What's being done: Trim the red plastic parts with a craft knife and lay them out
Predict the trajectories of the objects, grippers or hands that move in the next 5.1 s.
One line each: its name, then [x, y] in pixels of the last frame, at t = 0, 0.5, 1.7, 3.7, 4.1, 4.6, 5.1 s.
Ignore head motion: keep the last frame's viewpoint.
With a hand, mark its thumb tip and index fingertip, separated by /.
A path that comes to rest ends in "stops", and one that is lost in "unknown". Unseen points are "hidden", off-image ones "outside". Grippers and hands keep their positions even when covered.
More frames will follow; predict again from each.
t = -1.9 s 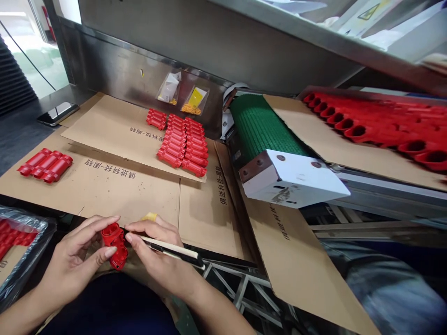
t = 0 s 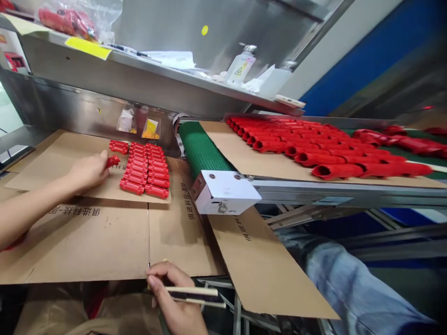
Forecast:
craft knife with cream handle: [187, 295] [134, 290] [139, 322] outside outside outside outside
red plastic tube part: [112, 162] [58, 301] [40, 303] [37, 303] [37, 305] [33, 309] [37, 309]
left hand: [114, 173]/[111, 168] [64, 309]/[72, 292] [59, 283]/[59, 254] [56, 286]/[58, 266] [52, 302]/[39, 291] [48, 303]/[39, 293] [52, 295]/[42, 283]
right hand: [148, 274]/[144, 279] [91, 292]/[102, 290] [91, 313]/[90, 310] outside/[70, 330] [85, 328]/[74, 316] [89, 331]/[79, 319] [85, 334]/[73, 329]

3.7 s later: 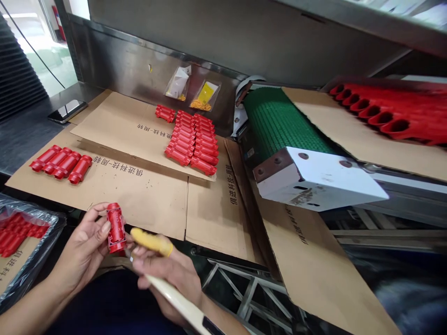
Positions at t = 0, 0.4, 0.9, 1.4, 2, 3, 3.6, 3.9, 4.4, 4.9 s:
craft knife with cream handle: [178, 302] [167, 294] [169, 294] [163, 301] [178, 253] [162, 285] [167, 289] [186, 276] [179, 245] [174, 263]
red plastic tube part: [116, 228] [112, 230] [110, 231] [113, 231] [118, 233] [118, 235] [118, 237] [122, 245] [111, 247] [109, 228]
left hand: [115, 221]/[113, 207] [111, 232]/[102, 221] [110, 231]/[103, 222] [112, 227]/[104, 216] [117, 237]/[108, 221] [123, 238]/[117, 232] [120, 238]/[115, 232] [119, 237]/[114, 217] [114, 262]/[127, 219] [113, 231]/[107, 212]
right hand: [133, 270]/[129, 257] [139, 260]/[134, 248] [141, 263]/[137, 252] [138, 264]/[131, 257] [151, 263]/[144, 254] [134, 253]/[127, 241] [136, 258]/[129, 246] [153, 241]/[145, 234] [143, 233]/[143, 242] [139, 245]/[137, 241]

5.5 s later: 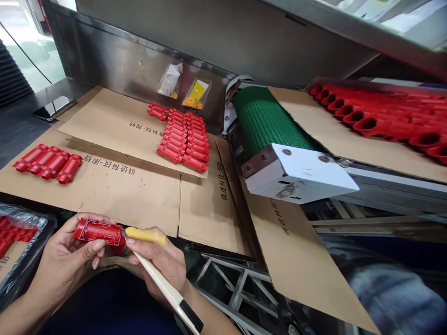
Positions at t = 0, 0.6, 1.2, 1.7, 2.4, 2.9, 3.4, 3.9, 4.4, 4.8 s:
craft knife with cream handle: [165, 287] [155, 295] [163, 287] [155, 292] [182, 263] [188, 249] [191, 234] [195, 238] [185, 233] [172, 254]
red plastic tube part: [100, 233] [103, 230] [101, 238] [101, 235] [95, 200] [88, 165] [79, 171] stops
red plastic tube part: [156, 114] [156, 114] [156, 114] [156, 114] [156, 114] [156, 114] [164, 111] [142, 140] [131, 235] [127, 240]
red plastic tube part: [158, 108] [158, 108] [158, 108] [158, 108] [158, 108] [158, 108] [168, 105] [147, 132] [142, 131] [142, 131]
left hand: [106, 236]/[104, 218] [107, 228]/[102, 234] [115, 242]/[103, 226] [111, 239]/[105, 226] [106, 198]/[98, 183] [94, 168]/[87, 168] [161, 116]/[160, 106] [141, 139]/[144, 132] [122, 238]/[131, 225] [112, 239]/[110, 235]
right hand: [133, 255]/[126, 242] [130, 258]/[119, 253] [134, 252]/[127, 237] [135, 252]/[127, 241] [152, 241]/[147, 228] [164, 232]/[161, 222] [176, 224]/[169, 218] [180, 223]/[172, 219] [153, 222]/[154, 232] [140, 239]/[142, 248]

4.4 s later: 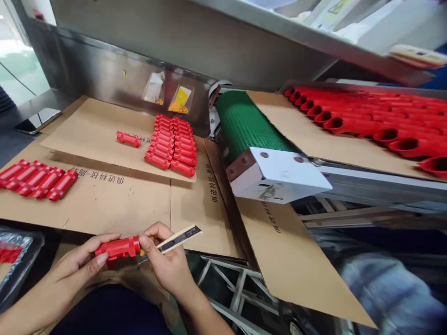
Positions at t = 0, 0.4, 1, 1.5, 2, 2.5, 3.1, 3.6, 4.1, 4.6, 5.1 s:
craft knife with cream handle: [173, 242] [162, 265] [161, 310] [153, 316] [156, 311] [141, 326] [145, 304] [144, 308] [144, 306] [158, 250] [156, 305]
red plastic tube part: [119, 248] [115, 254] [95, 242] [98, 246] [96, 248] [98, 247] [98, 253] [99, 254] [99, 254] [98, 261] [86, 256]
left hand: [108, 253]/[119, 238] [98, 254]/[97, 250] [95, 239]/[92, 213] [94, 240]/[95, 221] [93, 241]/[95, 222] [95, 240]/[96, 224] [102, 257]/[98, 254] [104, 259]/[98, 256] [104, 259]/[98, 252] [92, 259]/[109, 239] [101, 259]/[100, 247]
right hand: [139, 234]/[142, 243] [128, 253]/[132, 261] [115, 291]/[112, 273] [110, 295]/[101, 281] [113, 291]/[104, 283] [114, 288]/[101, 284] [114, 273]/[107, 262] [114, 271]/[106, 263] [118, 273]/[112, 262] [119, 249]/[123, 258] [116, 279]/[109, 267]

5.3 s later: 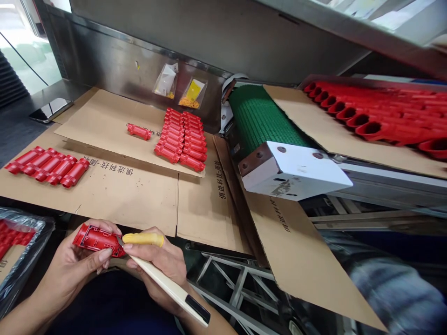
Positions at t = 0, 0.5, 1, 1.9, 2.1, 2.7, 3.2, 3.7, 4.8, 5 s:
craft knife with cream handle: [168, 286] [170, 286] [156, 302] [160, 241] [171, 269] [167, 296] [177, 269] [164, 272] [176, 259] [176, 259]
red plastic tube part: [100, 241] [97, 240] [104, 232] [108, 239] [107, 234] [110, 238] [114, 238] [118, 243] [119, 252] [118, 252]
left hand: [115, 245]/[112, 234] [110, 245]/[108, 233] [111, 232]/[100, 211] [108, 237]/[104, 210] [106, 233]/[101, 208] [111, 233]/[110, 210] [111, 233]/[111, 213] [120, 239]/[115, 222] [117, 242]/[120, 222] [117, 248]/[122, 225]
right hand: [128, 260]/[121, 250] [132, 259]/[125, 251] [129, 258]/[121, 254] [134, 226]/[132, 221] [134, 249]/[129, 240] [129, 263]/[119, 263] [141, 241]/[138, 231] [131, 245]/[125, 234] [139, 242]/[132, 237] [139, 241]/[132, 236]

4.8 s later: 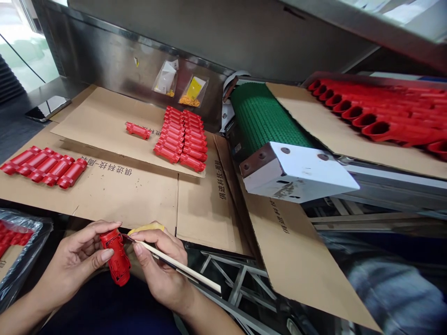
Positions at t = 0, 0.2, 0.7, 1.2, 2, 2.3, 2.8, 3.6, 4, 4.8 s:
craft knife with cream handle: [175, 263] [175, 263] [190, 260] [170, 275] [179, 251] [181, 257] [194, 263] [188, 269] [201, 249] [179, 268]
red plastic tube part: [116, 256] [115, 256] [113, 249] [115, 250] [113, 247] [113, 247] [118, 245] [108, 249] [102, 186] [102, 251]
left hand: [114, 245]/[118, 225] [114, 251]/[119, 227] [111, 238]/[111, 219] [112, 245]/[114, 222] [106, 229]/[113, 214] [107, 228]/[114, 213] [113, 232]/[117, 213] [111, 227]/[119, 220] [115, 187]/[108, 177] [121, 227]/[128, 233]
right hand: [136, 245]/[130, 240] [137, 244]/[130, 240] [144, 242]/[137, 240] [129, 250]/[124, 240] [148, 248]/[143, 241] [153, 260]/[146, 251] [149, 240]/[142, 240] [137, 288]/[150, 299] [162, 232]/[158, 241] [136, 253]/[126, 246]

